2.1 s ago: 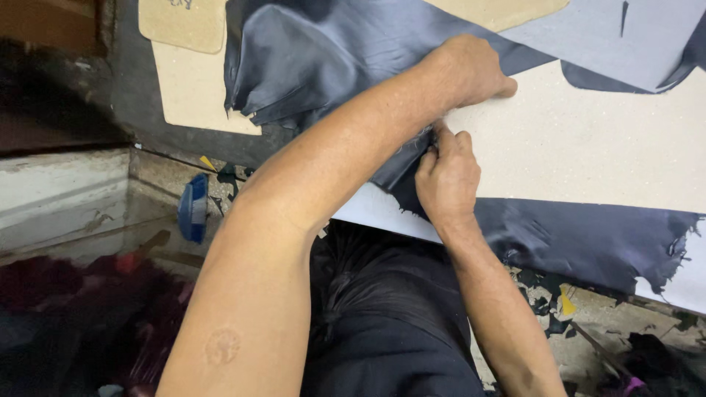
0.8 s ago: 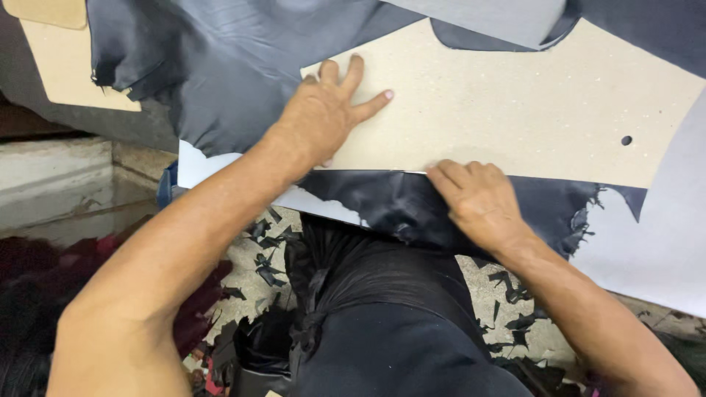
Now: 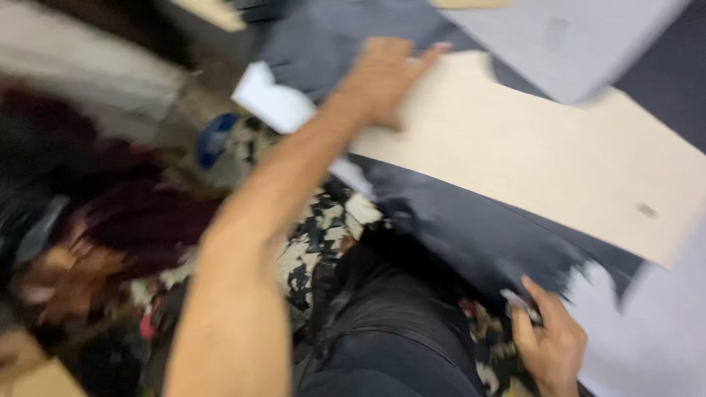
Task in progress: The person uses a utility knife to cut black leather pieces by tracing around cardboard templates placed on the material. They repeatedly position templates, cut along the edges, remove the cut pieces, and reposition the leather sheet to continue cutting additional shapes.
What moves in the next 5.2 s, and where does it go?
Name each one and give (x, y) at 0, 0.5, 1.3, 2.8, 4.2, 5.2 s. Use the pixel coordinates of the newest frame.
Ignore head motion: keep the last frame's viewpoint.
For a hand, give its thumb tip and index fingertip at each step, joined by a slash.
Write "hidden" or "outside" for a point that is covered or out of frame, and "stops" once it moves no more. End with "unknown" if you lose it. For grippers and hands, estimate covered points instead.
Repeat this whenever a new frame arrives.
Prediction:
metal utility knife: (518, 303) (417, 230) (374, 263) (489, 156) outside (561, 281)
large cream cardboard template: (529, 154) (165, 203) (152, 387) hidden hidden hidden
large black leather sheet: (320, 55) (320, 55) (320, 55) (320, 55) (320, 55) (304, 42)
large cut leather panel: hidden hidden hidden (424, 134) outside hidden
left hand: (396, 134)/(441, 47) (185, 307)/(191, 305) (260, 290)/(262, 270) (382, 100)/(391, 74) (376, 166)/(376, 147) (367, 172)/(358, 159)
right hand: (521, 306)/(529, 282) (409, 231)/(407, 225) (379, 270)/(383, 259) (464, 158)/(485, 171) outside (547, 275)/(549, 284)

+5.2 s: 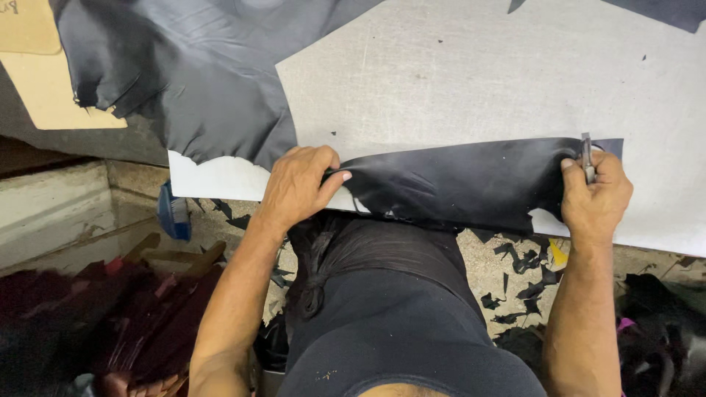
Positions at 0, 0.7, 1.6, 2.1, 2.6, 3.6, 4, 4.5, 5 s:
metal utility knife: (588, 158) (594, 92) outside hidden hidden (526, 162) (574, 130) (410, 79) (599, 82)
large black leather sheet: (193, 77) (185, 36) stops
curved tan template with writing: hidden hidden outside outside outside (483, 112) (481, 108) (484, 107) (477, 112)
left hand: (349, 174)/(332, 167) (423, 151)/(402, 95) (469, 151)/(463, 92) (384, 152)/(338, 103) (346, 115)/(337, 80) (371, 124)/(378, 93) (420, 162)/(418, 125) (456, 182)/(457, 135) (472, 159)/(468, 132)
right hand: (571, 160)/(577, 166) (596, 99)/(598, 96) outside unknown

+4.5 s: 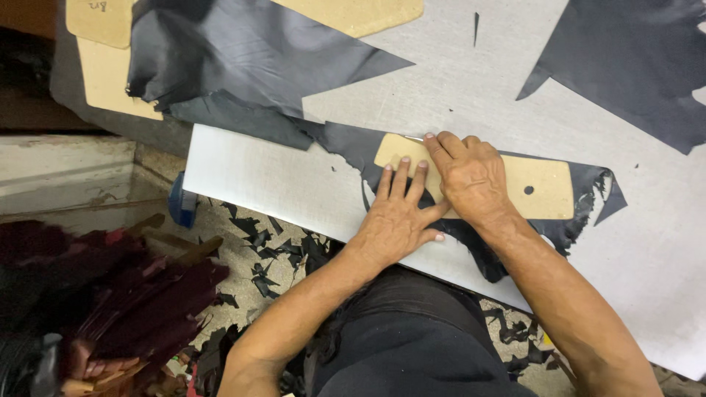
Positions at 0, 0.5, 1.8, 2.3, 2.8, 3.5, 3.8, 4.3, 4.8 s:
metal utility knife: (419, 139) (594, 182) (475, 271) (386, 185) (399, 187) (452, 260) (469, 249) (486, 226) (522, 258)
curved tan template with writing: (480, 180) (474, 182) (488, 189) (489, 192) (490, 194) (488, 192) (485, 193) (476, 187) (473, 183)
left hand: (444, 241)/(453, 198) (462, 223)/(464, 197) (460, 171)/(461, 171) (467, 172)/(481, 177) (465, 172)/(483, 180) (440, 165)/(484, 177) (448, 197)/(489, 175) (438, 197)/(492, 174) (446, 213)/(483, 157)
right hand: (447, 171)/(432, 138) (610, 210)/(605, 188) (482, 296)/(486, 273) (383, 183)/(390, 174) (416, 218)/(407, 195) (456, 283)/(458, 264) (494, 275)/(484, 257) (530, 245)/(510, 224) (577, 296)/(552, 268)

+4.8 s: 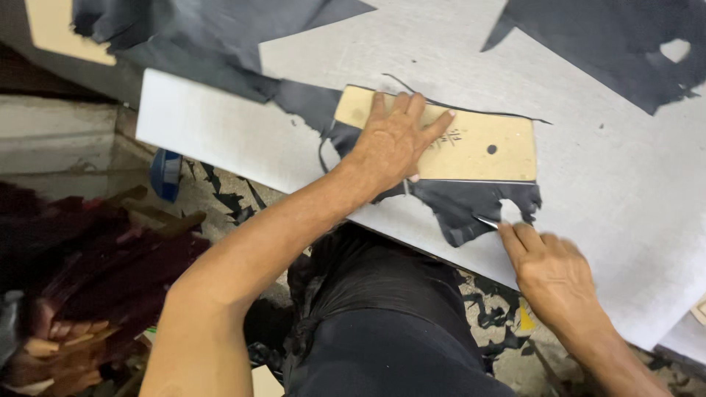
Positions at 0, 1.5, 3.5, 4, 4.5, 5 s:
metal utility knife: (489, 223) (345, 205) hidden (420, 188) (500, 141) (627, 136)
curved tan template with writing: (441, 141) outside hidden hidden hidden hidden
curved cut leather piece: hidden hidden (427, 144) (427, 144) (436, 148) (496, 153)
matching curved leather piece: hidden hidden (676, 57) (448, 141) (434, 146) (507, 133)
left hand: (414, 175)/(453, 115) outside (310, 137)/(305, 122) (394, 131)/(381, 90) (392, 128)/(377, 122) (448, 139)/(453, 129)
right hand: (540, 260)/(518, 233) (344, 214)/(347, 204) (612, 128)/(614, 97) (433, 181)/(427, 162) (484, 154)/(508, 145) (606, 127)/(617, 108)

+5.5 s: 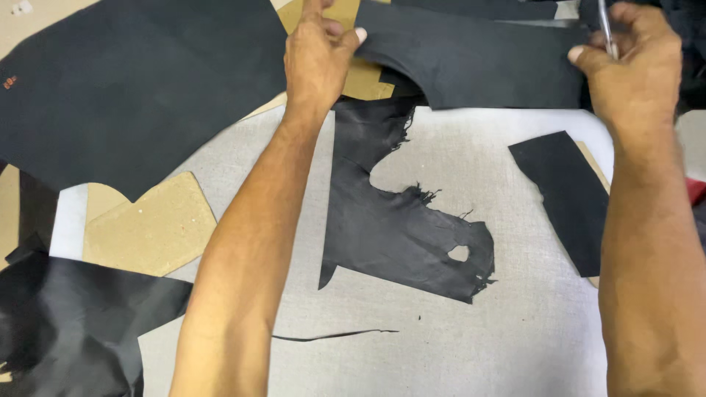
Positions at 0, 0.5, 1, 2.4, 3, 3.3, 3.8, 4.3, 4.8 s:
metal utility knife: (607, 28) (470, 278) outside (431, 382) outside outside outside outside (384, 394)
curved cut leather piece: (474, 64) (487, 96) hidden hidden hidden hidden hidden hidden hidden
matching curved leather piece: (474, 57) (487, 95) hidden hidden hidden hidden hidden hidden hidden
ragged leather offcut with hole: (386, 232) (392, 231) (417, 385) (342, 376) outside (340, 383) (349, 391) stops
narrow rectangular cardboard template: outside outside outside outside outside outside (673, 395) outside outside
thin leather sliver: (331, 335) (333, 349) hidden hidden hidden hidden hidden hidden hidden
left hand: (358, 42)/(337, 15) (290, 386)/(290, 373) outside (260, 367)/(253, 348) outside/(287, 378) (394, 390)/(388, 327) outside/(422, 390) outside/(246, 380) outside/(254, 387)
right hand: (585, 65)/(618, 26) (463, 283)/(488, 276) outside (419, 386)/(439, 384) outside outside outside outside (372, 394)/(378, 385)

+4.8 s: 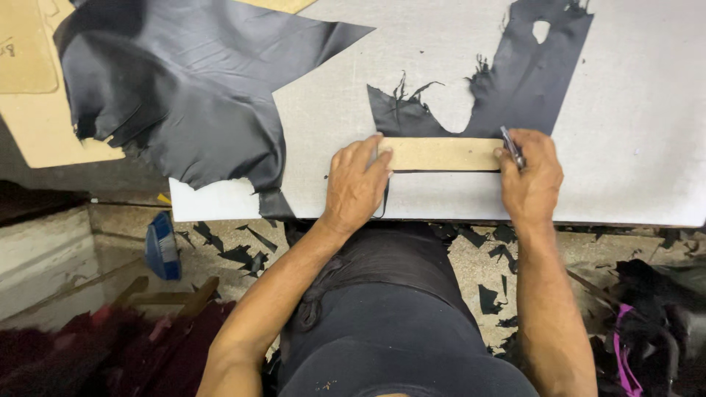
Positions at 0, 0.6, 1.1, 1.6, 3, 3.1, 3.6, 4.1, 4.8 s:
metal utility knife: (512, 148) (483, 196) (575, 142) (386, 135) (501, 215) (480, 207) (393, 185) (403, 186) (503, 192)
narrow rectangular cardboard template: (443, 153) (441, 153) (442, 153) (444, 152) (444, 156) (451, 158) (457, 159) (455, 166) (462, 123)
left hand: (388, 173)/(387, 150) (381, 170)/(381, 156) (455, 223)/(442, 178) (457, 218)/(439, 176) (451, 165)/(456, 157) (452, 156)/(443, 152) (460, 155)/(446, 146) (443, 156)/(460, 158) (401, 131)/(432, 115)
right hand: (498, 152)/(504, 144) (488, 189)/(490, 166) (575, 162)/(575, 133) (420, 156)/(399, 129) (498, 238)/(504, 217) (472, 228)/(476, 206) (392, 195)/(393, 176) (434, 201)/(417, 185) (488, 192)/(505, 191)

